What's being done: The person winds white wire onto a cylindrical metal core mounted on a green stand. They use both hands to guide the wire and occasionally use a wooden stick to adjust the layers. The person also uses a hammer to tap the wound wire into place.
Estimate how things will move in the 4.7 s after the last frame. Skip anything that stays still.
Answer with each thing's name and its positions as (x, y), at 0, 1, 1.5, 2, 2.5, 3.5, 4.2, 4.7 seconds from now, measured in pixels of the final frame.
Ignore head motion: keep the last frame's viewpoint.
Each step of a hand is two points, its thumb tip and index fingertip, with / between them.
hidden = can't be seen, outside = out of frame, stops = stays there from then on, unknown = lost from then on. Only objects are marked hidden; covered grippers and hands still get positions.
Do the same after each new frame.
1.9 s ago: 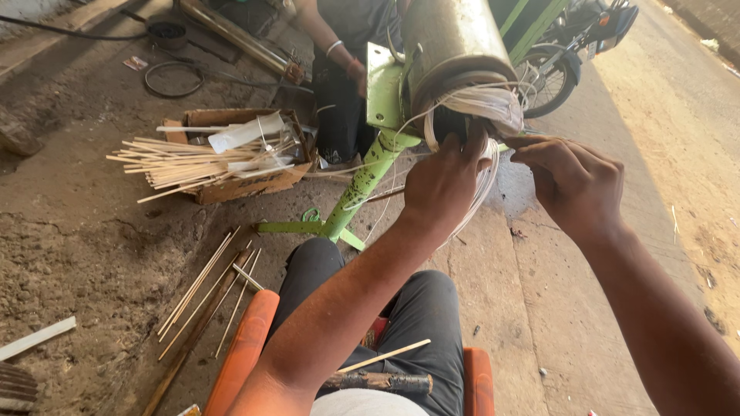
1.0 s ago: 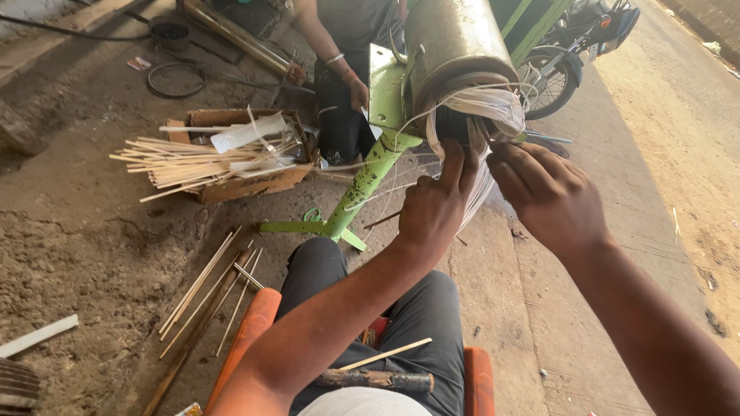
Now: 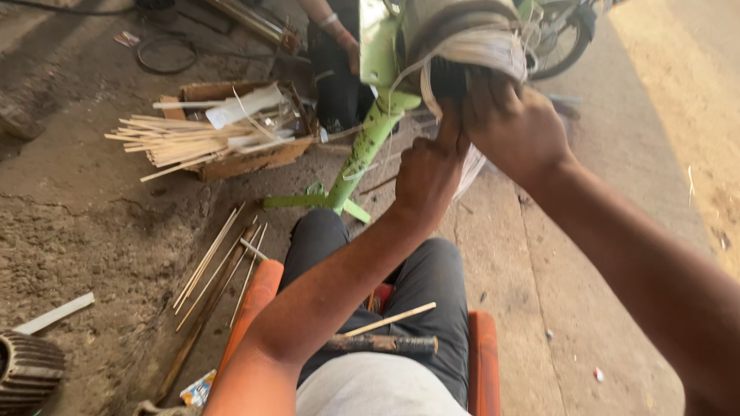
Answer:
thin brown wooden stick: hidden hidden hidden hidden (554, 174) (477, 95) (466, 95) hidden
left hand: (438, 151)/(459, 107) (444, 147)/(449, 110) (443, 149)/(443, 116) (479, 200)/(477, 173) (426, 115)/(471, 79) (444, 132)/(441, 93) (491, 54)/(462, 31) (490, 63)/(471, 30)
right hand: (479, 100)/(485, 98) (465, 73)/(470, 74) (455, 67)/(465, 58) (476, 210)/(475, 194) (617, 201)/(620, 200) (478, 128)/(489, 127) (468, 105)/(474, 112) (458, 87)/(463, 93)

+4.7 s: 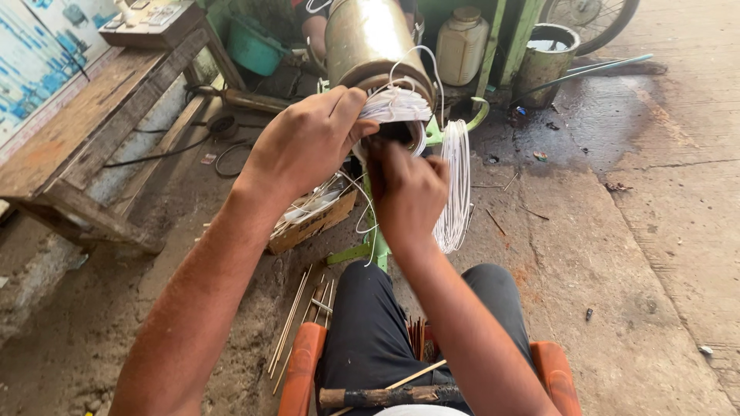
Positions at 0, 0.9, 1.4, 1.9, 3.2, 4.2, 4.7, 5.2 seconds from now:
thick wooden rod with black tape: (391, 396) (391, 396) (391, 396) (391, 396) (391, 396) (470, 249) (397, 221) (481, 347)
left hand: (379, 127)/(354, 105) (377, 120)/(362, 104) (375, 124)/(359, 107) (375, 127)/(359, 108) (371, 135)/(363, 113) (455, 262)/(465, 257) (450, 216)/(428, 223) (409, 234)/(412, 220)
right hand: (371, 150)/(380, 153) (372, 150)/(376, 143) (365, 141)/(374, 134) (373, 132)/(374, 119) (429, 388)/(417, 367) (525, 330)/(527, 297) (413, 277)/(400, 227) (535, 373)/(526, 349)

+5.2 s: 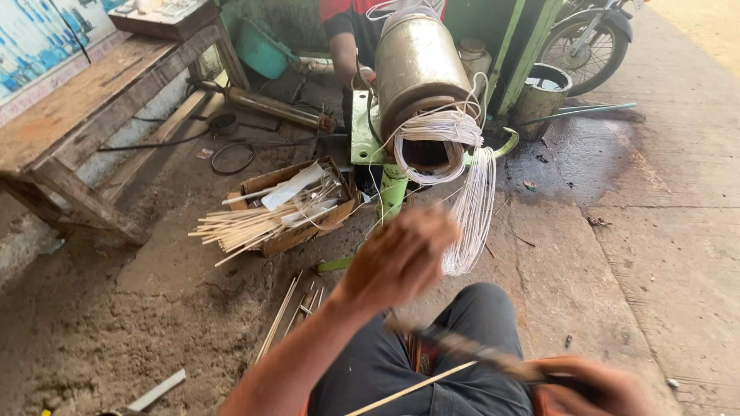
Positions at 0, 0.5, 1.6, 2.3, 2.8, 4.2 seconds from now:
thick wooden rod with black tape: (491, 358) outside stops
left hand: (446, 242)/(460, 228) (428, 182)/(428, 163) (390, 70)/(417, 71) (389, 90)/(400, 89) (428, 196)/(430, 171) (398, 325)/(397, 314)
right hand: (544, 387)/(536, 362) (437, 357)/(426, 334) (412, 209)/(422, 193) (405, 199)/(423, 188) (434, 191)/(442, 165) (506, 244)/(518, 223)

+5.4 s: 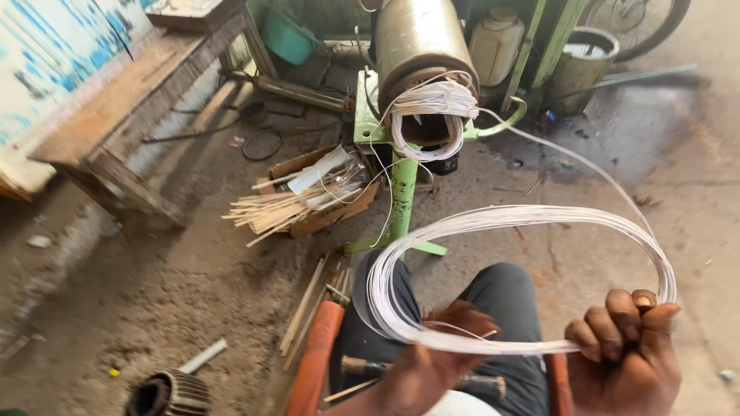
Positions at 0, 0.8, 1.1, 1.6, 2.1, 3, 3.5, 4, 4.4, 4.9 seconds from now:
coil of white wire: (520, 280) (417, 326) (392, 325) (416, 354) (455, 359) (427, 352) (411, 342) (413, 294) (436, 301) (433, 280)
left hand: (418, 342)/(459, 307) (296, 336)/(344, 331) (294, 344)/(335, 345) (325, 374)/(344, 385) (406, 177)/(386, 160) (348, 252)/(319, 213) (300, 343)/(346, 357) (371, 285)/(383, 273) (384, 281)/(417, 210) (363, 291)/(347, 204)
right hand: (679, 303)/(643, 317) (346, 347)/(296, 292) (368, 353)/(341, 319) (431, 364)/(405, 333) (451, 347)/(451, 336) (471, 317)/(469, 303) (415, 300)/(407, 263) (416, 264)/(421, 247) (438, 239)/(448, 205) (462, 370)/(468, 347)

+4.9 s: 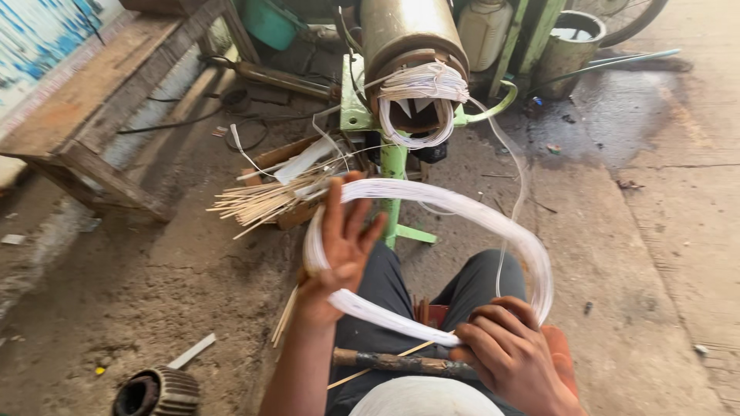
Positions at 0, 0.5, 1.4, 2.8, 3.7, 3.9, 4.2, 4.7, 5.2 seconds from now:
coil of white wire: (428, 263) (421, 277) (442, 274) (426, 286) (381, 279) (382, 284) (378, 282) stops
left hand: (358, 273)/(342, 183) (357, 275)/(349, 191) (369, 253)/(403, 198) (359, 268)/(389, 219) (345, 269)/(379, 227) (351, 271)/(385, 231) (348, 270)/(384, 231) (340, 260)/(379, 218) (337, 272)/(375, 228)
right hand: (453, 354)/(461, 331) (477, 358)/(536, 257) (430, 328)/(427, 309) (442, 246)/(444, 241) (445, 142)/(413, 103) (451, 141)/(446, 109) (449, 137)/(437, 96) (435, 130)/(431, 92) (431, 127)/(425, 87)

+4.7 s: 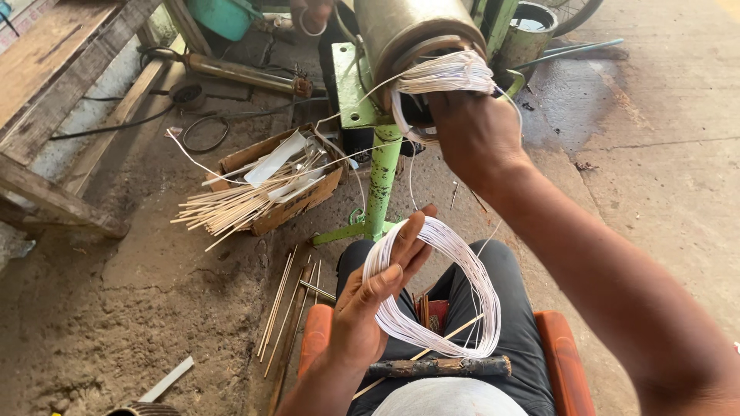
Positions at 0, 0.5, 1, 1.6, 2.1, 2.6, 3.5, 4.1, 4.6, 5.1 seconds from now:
coil of white wire: (432, 289) (430, 292) (433, 294) (440, 296) (437, 293) (446, 295) (450, 293) (449, 293) (449, 292) (454, 277)
left hand: (388, 271)/(416, 220) (388, 286)/(415, 231) (387, 290)/(410, 236) (394, 291)/(419, 239) (400, 291)/(420, 239) (403, 293)/(426, 242) (406, 290)/(426, 245) (407, 292)/(426, 244) (407, 290)/(426, 237) (407, 269)/(420, 220)
right hand: (448, 120)/(444, 78) (445, 117)/(438, 74) (435, 152)/(438, 87) (440, 158)/(441, 80) (425, 100)/(422, 103) (419, 104)/(414, 98) (414, 97)/(414, 99) (414, 100)/(414, 101) (415, 102)/(410, 97) (435, 137)/(436, 101)

